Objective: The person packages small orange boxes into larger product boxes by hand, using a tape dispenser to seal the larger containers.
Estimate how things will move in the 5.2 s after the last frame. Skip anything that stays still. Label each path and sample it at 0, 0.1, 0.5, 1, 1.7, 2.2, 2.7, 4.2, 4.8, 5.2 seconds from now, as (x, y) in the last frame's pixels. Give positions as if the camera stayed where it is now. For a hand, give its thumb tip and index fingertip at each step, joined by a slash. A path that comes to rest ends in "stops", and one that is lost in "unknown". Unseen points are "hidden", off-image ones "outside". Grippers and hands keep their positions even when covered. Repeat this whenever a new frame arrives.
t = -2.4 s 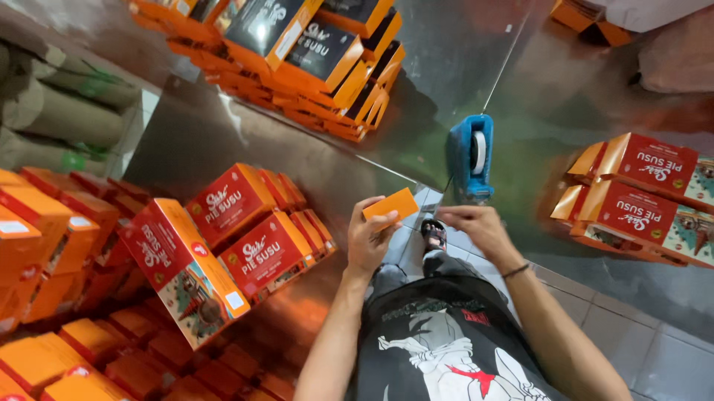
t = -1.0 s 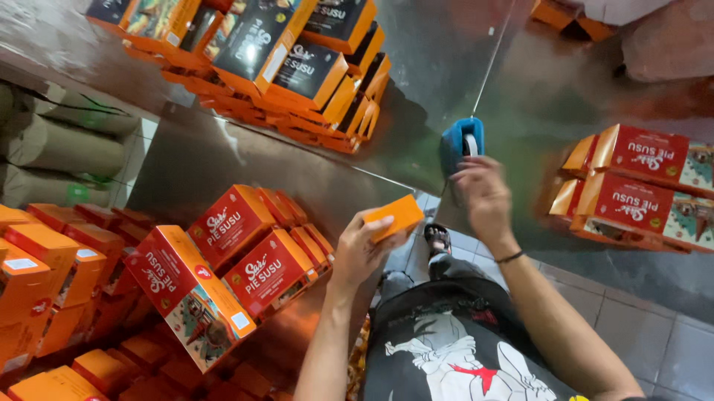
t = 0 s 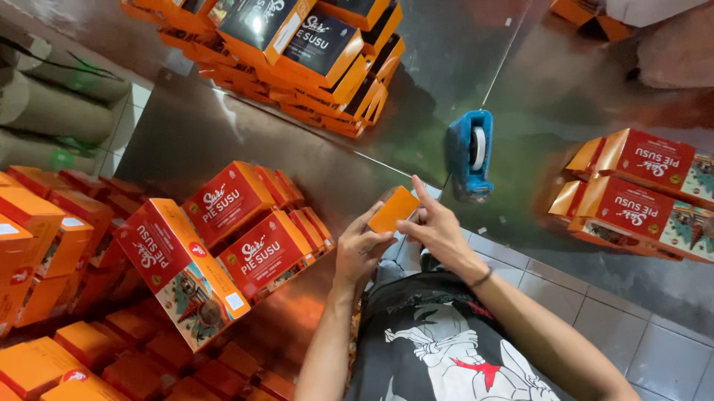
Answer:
red and orange Pie Susu box: (394, 211) (396, 210) (378, 197) (330, 200) (242, 224) (230, 235) stops
red and orange Pie Susu box: (653, 219) (653, 219) (653, 219) (653, 219) (653, 219) (653, 219) (665, 215) (392, 186) stops
left hand: (398, 244)/(396, 241) (400, 244)/(398, 241) (379, 232)/(376, 229) (266, 302)/(218, 283) (169, 288)/(148, 280) (155, 289)/(159, 292) (218, 233)/(196, 227) (395, 209)/(394, 207) (386, 216)/(382, 213) (385, 215)/(380, 213)
right hand: (402, 232)/(415, 187) (394, 224)/(414, 194) (394, 211)/(396, 191) (314, 201)/(318, 173) (230, 238)/(236, 199) (269, 219)/(274, 198) (652, 224)/(663, 195) (485, 195)/(482, 201) (390, 211)/(401, 211) (377, 199)/(388, 211)

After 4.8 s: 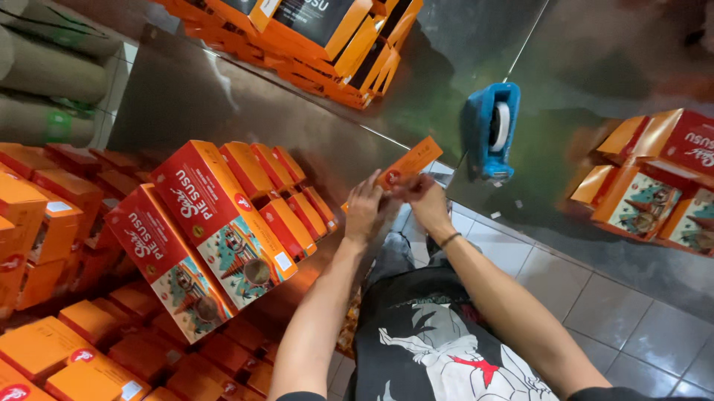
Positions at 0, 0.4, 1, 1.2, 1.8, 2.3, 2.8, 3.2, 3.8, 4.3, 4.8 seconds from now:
red and orange Pie Susu box: (396, 173) (394, 169) (423, 195) (427, 191) (407, 185) (413, 196) (401, 189) (449, 180) (403, 184) (398, 182) (403, 186)
left hand: (392, 199)/(388, 196) (391, 198)/(385, 196) (420, 213)/(412, 182) (422, 211)/(422, 193) (409, 202)/(408, 190) (418, 214)/(416, 208) (391, 206)/(375, 194) (407, 220)/(352, 187) (399, 207)/(399, 203) (394, 212)/(396, 207) (402, 215)/(402, 216)
right hand: (397, 194)/(408, 194) (382, 181)/(394, 193) (425, 204)/(432, 190) (511, 161)/(512, 165) (500, 188)/(505, 195) (423, 205)/(441, 170) (432, 188)/(432, 188) (446, 198)/(449, 188) (500, 169)/(501, 174) (467, 208)/(465, 186) (401, 196)/(416, 158)

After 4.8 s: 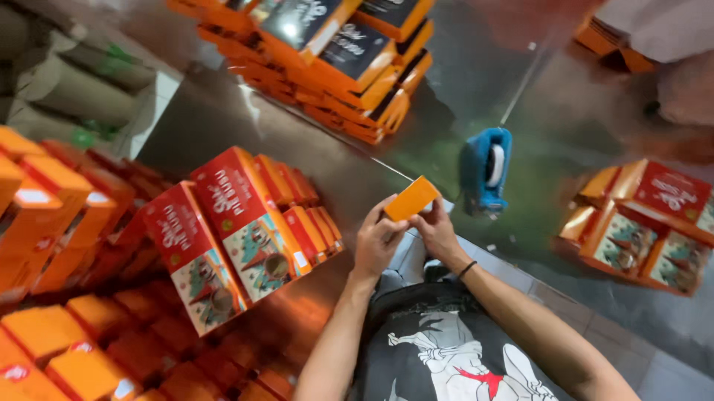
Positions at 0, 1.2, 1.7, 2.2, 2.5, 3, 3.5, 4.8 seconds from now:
red and orange Pie Susu box: (411, 200) (189, 205) (205, 197) stops
red and orange Pie Susu box: (672, 198) hidden (702, 196) (635, 177) (513, 217) (411, 194) (409, 196) (429, 198)
left hand: (408, 225)/(409, 226) (138, 262)/(142, 257) (258, 215)/(263, 192) (467, 220)/(466, 195) (475, 220)/(481, 202) (412, 217)/(408, 208) (406, 222)/(405, 221) (425, 221)/(426, 203)
right hand: (406, 214)/(421, 182) (258, 203)/(260, 169) (649, 203)/outside (639, 257)/(627, 256) (523, 231)/(511, 237) (489, 194)/(487, 204) (455, 230)/(456, 226) (496, 199)/(497, 195)

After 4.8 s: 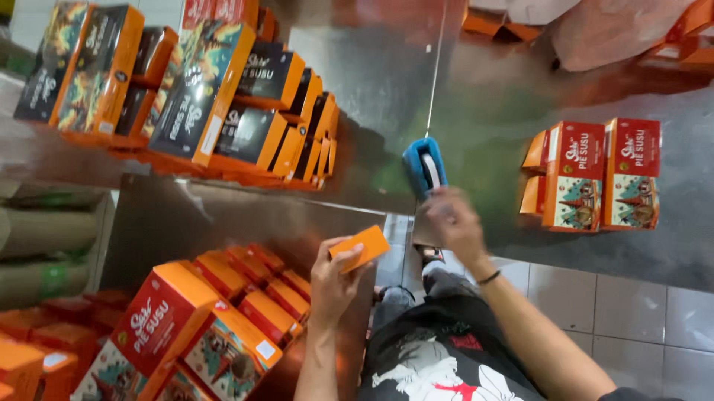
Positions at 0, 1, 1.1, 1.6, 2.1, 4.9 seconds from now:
red and orange Pie Susu box: (359, 250) (350, 246) (347, 246) (344, 240) (364, 248) (204, 377)
left hand: (369, 267)/(362, 252) (365, 267)/(363, 267) (365, 268)/(361, 269) (329, 264)/(317, 257) (369, 268)/(356, 247) (310, 277)/(293, 274)
right hand: (431, 217)/(431, 212) (374, 256)/(383, 214) (367, 254)/(380, 214) (383, 237)/(389, 234) (388, 259)/(387, 256) (584, 189)/(621, 185)

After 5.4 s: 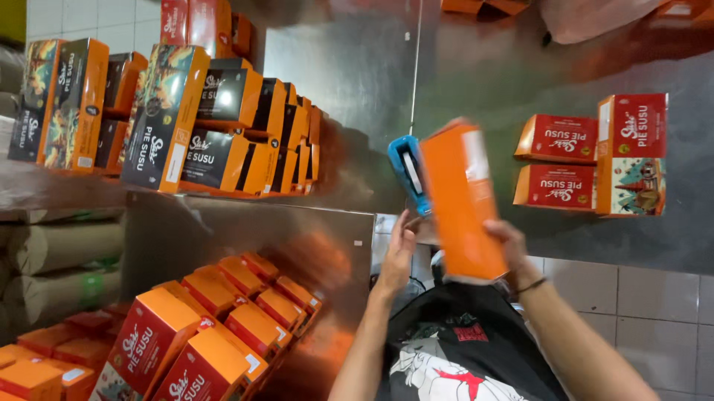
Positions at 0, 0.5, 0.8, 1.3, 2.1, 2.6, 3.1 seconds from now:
red and orange Pie Susu box: (463, 203) (350, 237) (346, 241) (347, 238) (339, 268) (316, 262) (324, 268)
left hand: (409, 241)/(407, 220) (356, 255)/(346, 246) (356, 257)/(352, 254) (349, 266)/(344, 268) (352, 282)/(325, 264) (329, 276)/(326, 274) (340, 284)/(335, 282)
right hand: (482, 227)/(466, 216) (420, 203)/(424, 208) (432, 218)/(438, 223) (350, 252)/(366, 247) (362, 267)/(360, 259) (427, 210)/(432, 213) (361, 273)/(358, 234)

